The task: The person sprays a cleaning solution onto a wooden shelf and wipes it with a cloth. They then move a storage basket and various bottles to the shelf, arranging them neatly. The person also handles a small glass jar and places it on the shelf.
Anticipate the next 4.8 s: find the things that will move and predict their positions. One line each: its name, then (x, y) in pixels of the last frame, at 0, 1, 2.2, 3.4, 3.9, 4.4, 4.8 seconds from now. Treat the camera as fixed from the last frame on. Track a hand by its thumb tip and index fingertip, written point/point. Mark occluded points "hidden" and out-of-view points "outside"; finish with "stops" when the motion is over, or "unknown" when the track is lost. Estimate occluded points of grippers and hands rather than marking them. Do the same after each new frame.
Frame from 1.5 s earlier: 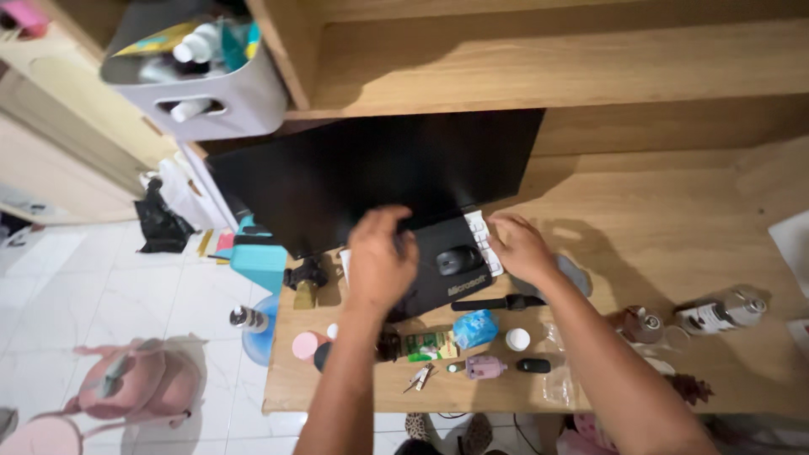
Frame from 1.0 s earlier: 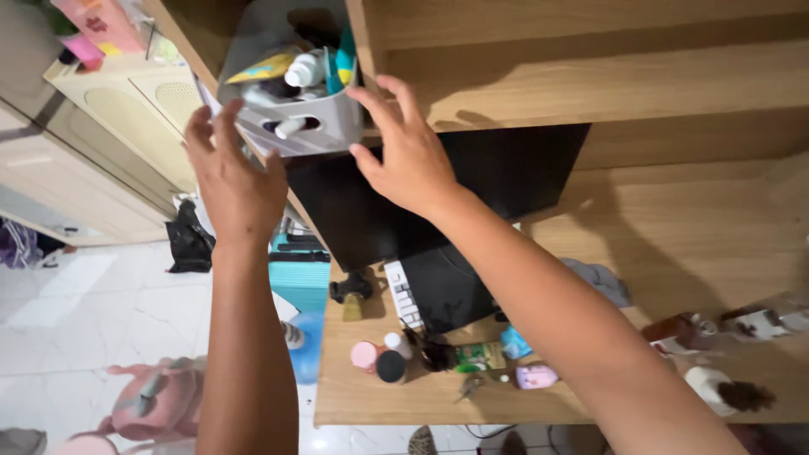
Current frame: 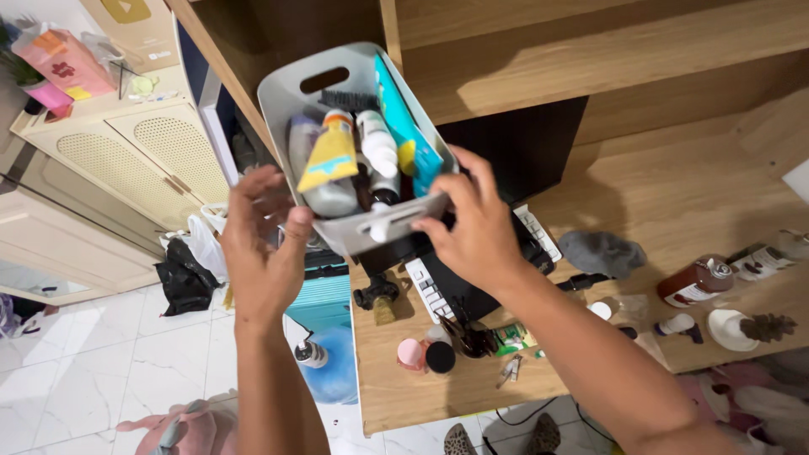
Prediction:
gray plastic storage basket of toiletries: (356, 149) (683, 207) (689, 185) (657, 194) stops
gray cleaning cloth: (602, 253) (602, 253) (602, 253) (591, 215) (496, 237) (389, 195) (305, 129)
left hand: (308, 204)/(277, 173) (635, 255)/(633, 223) (638, 260)/(630, 243) (599, 242)/(561, 201) (480, 251)/(474, 240) (355, 194)/(351, 170) (219, 113)/(218, 78)
right hand: (416, 224)/(436, 193) (707, 282)/(754, 271) (679, 223)/(688, 221) (624, 216)/(609, 193) (520, 255)/(500, 217) (427, 194)/(427, 182) (299, 133)/(302, 114)

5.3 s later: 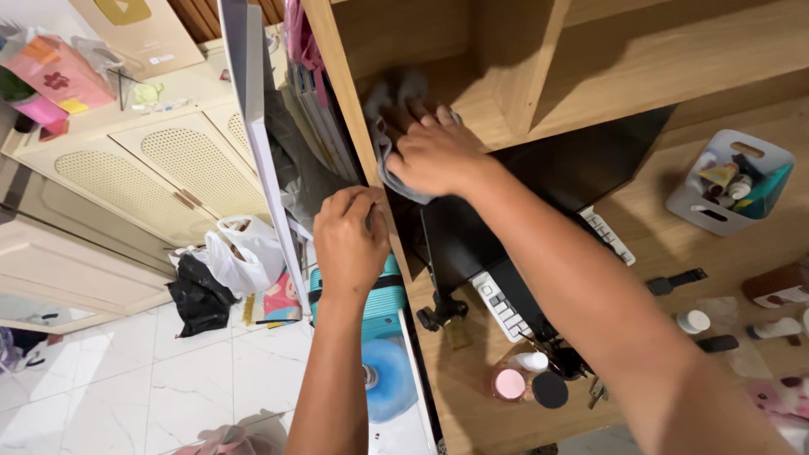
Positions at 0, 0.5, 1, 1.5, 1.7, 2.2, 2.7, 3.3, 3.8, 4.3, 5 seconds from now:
gray cleaning cloth: (394, 126) (376, 98) (427, 114) (405, 100) (387, 98) (412, 131) (396, 99) (341, 68) (340, 95) (309, 64) (340, 108)
left hand: (375, 209)/(379, 196) (379, 212)/(382, 197) (376, 210)/(379, 199) (365, 217)/(369, 209) (362, 225)/(368, 215) (370, 222)/(376, 212) (367, 214)/(373, 203) (333, 146)/(335, 72) (331, 71)/outside (324, 80)/outside (319, 87)/outside
right hand: (396, 157)/(408, 144) (370, 114)/(367, 88) (418, 120)/(442, 95) (379, 120)/(378, 93) (367, 107)/(361, 76) (403, 134)/(409, 110) (403, 121)/(408, 121) (360, 57)/(332, 38) (343, 62)/(322, 67) (316, 9)/(283, 14) (341, 83)/(321, 73)

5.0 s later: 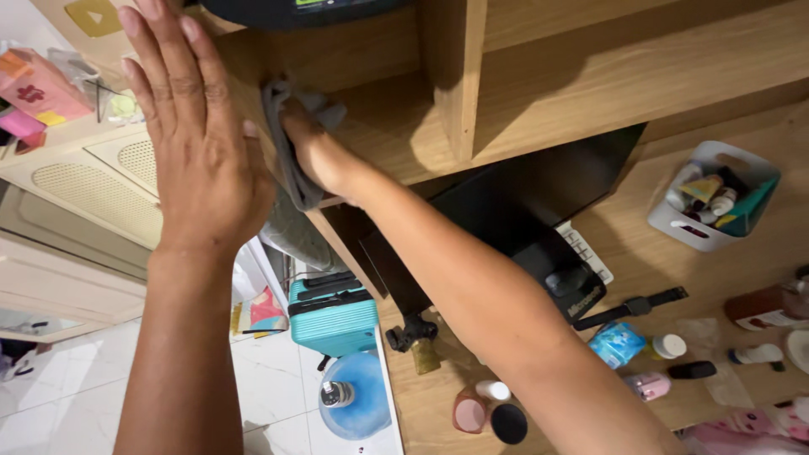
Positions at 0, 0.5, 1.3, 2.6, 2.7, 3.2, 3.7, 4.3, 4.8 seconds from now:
gray cleaning cloth: (291, 136) (289, 78) hidden (340, 82) (329, 104) (422, 78) (427, 23) (458, 30) (454, 27)
left hand: (239, 129)/(185, 21) (233, 122)/(195, 28) (232, 142)/(198, 44) (303, 241)/(310, 216) (325, 238)/(333, 196) (396, 108)/(387, 75) outside (448, 35)/(451, 11) (433, 45)/(448, 42)
right hand: (290, 111)/(273, 99) (283, 57)/(276, 69) (273, 55)/(272, 20) (321, 127)/(325, 103) (345, 137)/(352, 123) (423, 114)/(413, 88) (481, 250)/(470, 235) (482, 262)/(470, 247) (478, 284)/(467, 267)

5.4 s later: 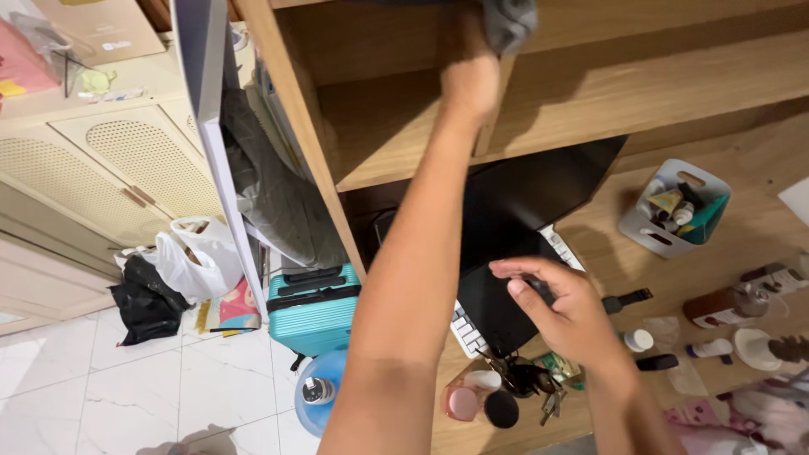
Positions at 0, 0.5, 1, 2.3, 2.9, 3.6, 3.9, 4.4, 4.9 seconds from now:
gray cleaning cloth: (508, 23) (488, 59) (641, 178) (703, 449) (795, 403) outside outside outside outside
clear palm sugar syrup bottle: (774, 281) (774, 281) (774, 281) (774, 281) (774, 281) (774, 281) (774, 281) (774, 281) (804, 279)
left hand: (485, 29)/(477, 3) (464, 74)/(465, 71) (556, 158)/(576, 151) outside/(653, 443) (775, 430)/(771, 411) (805, 394)/(799, 378) outside outside/(799, 277) outside/(793, 276)
right hand: (512, 283)/(501, 266) (513, 296)/(502, 278) (608, 287)/(595, 259) (705, 439)/(700, 419) (788, 416)/(770, 381) outside outside outside outside

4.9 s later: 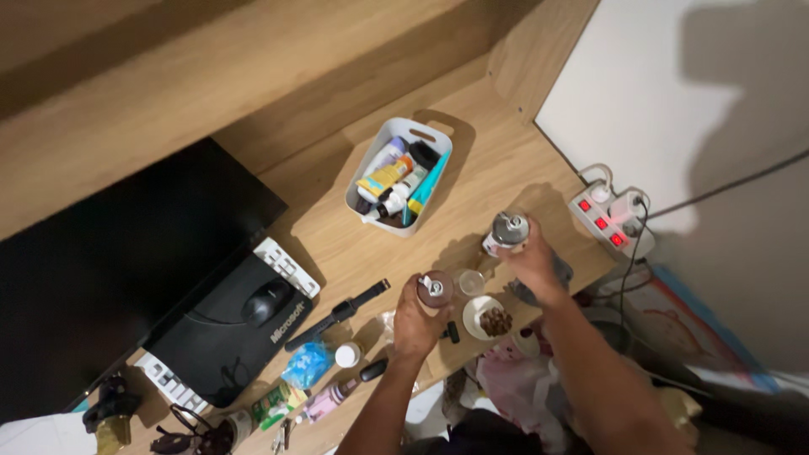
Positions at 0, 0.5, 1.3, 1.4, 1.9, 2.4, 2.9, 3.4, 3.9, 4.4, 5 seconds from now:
amber apple cider vinegar bottle: (432, 292) (405, 299) outside outside outside outside outside outside hidden hidden hidden
clear palm sugar syrup bottle: (504, 235) (507, 209) outside outside outside outside outside outside hidden hidden hidden
left hand: (451, 308)/(415, 273) (419, 312)/(386, 279) outside outside (356, 8)/outside outside outside outside (442, 161)/(430, 136) (474, 302)/(451, 262) (471, 296)/(465, 264)
right hand: (495, 247)/(522, 212) (494, 230)/(522, 187) outside outside outside outside outside outside (475, 144)/(474, 132) (502, 272)/(487, 254) (481, 262)/(475, 250)

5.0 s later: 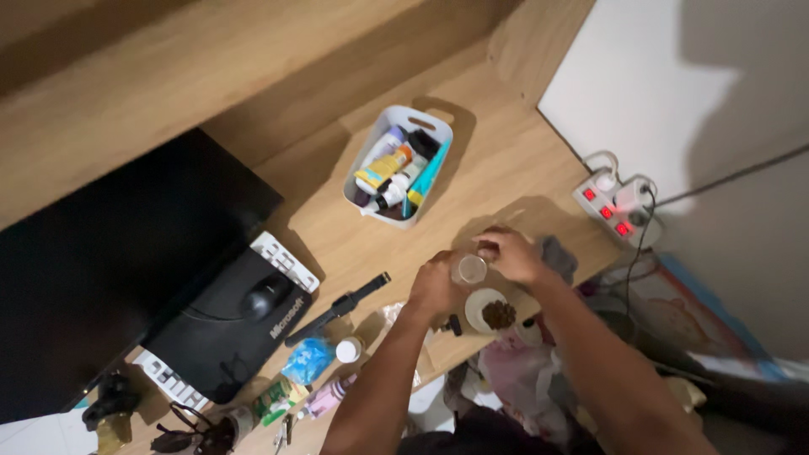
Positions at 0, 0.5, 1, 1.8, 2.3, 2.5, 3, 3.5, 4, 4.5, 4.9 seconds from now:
gray plastic storage basket of toiletries: (399, 166) (399, 166) (399, 166) (399, 166) (399, 166) (399, 166) (399, 166) (399, 166) (394, 167) (384, 195) (346, 248)
small glass jar with wooden handle and nested clear cup: (469, 268) (389, 165) outside outside outside outside outside hidden hidden hidden hidden
left hand: (474, 286)/(468, 255) (397, 199)/(381, 116) outside outside outside outside (285, 27)/outside (377, 211)/(361, 198) (395, 243)/(370, 227) (365, 246)/(343, 240) (332, 287)/(313, 257)
right hand: (483, 252)/(478, 240) (450, 133)/(443, 117) outside outside outside outside outside (428, 196)/(432, 181) (411, 211)/(415, 186) (427, 230)/(420, 202) (420, 254)/(415, 227)

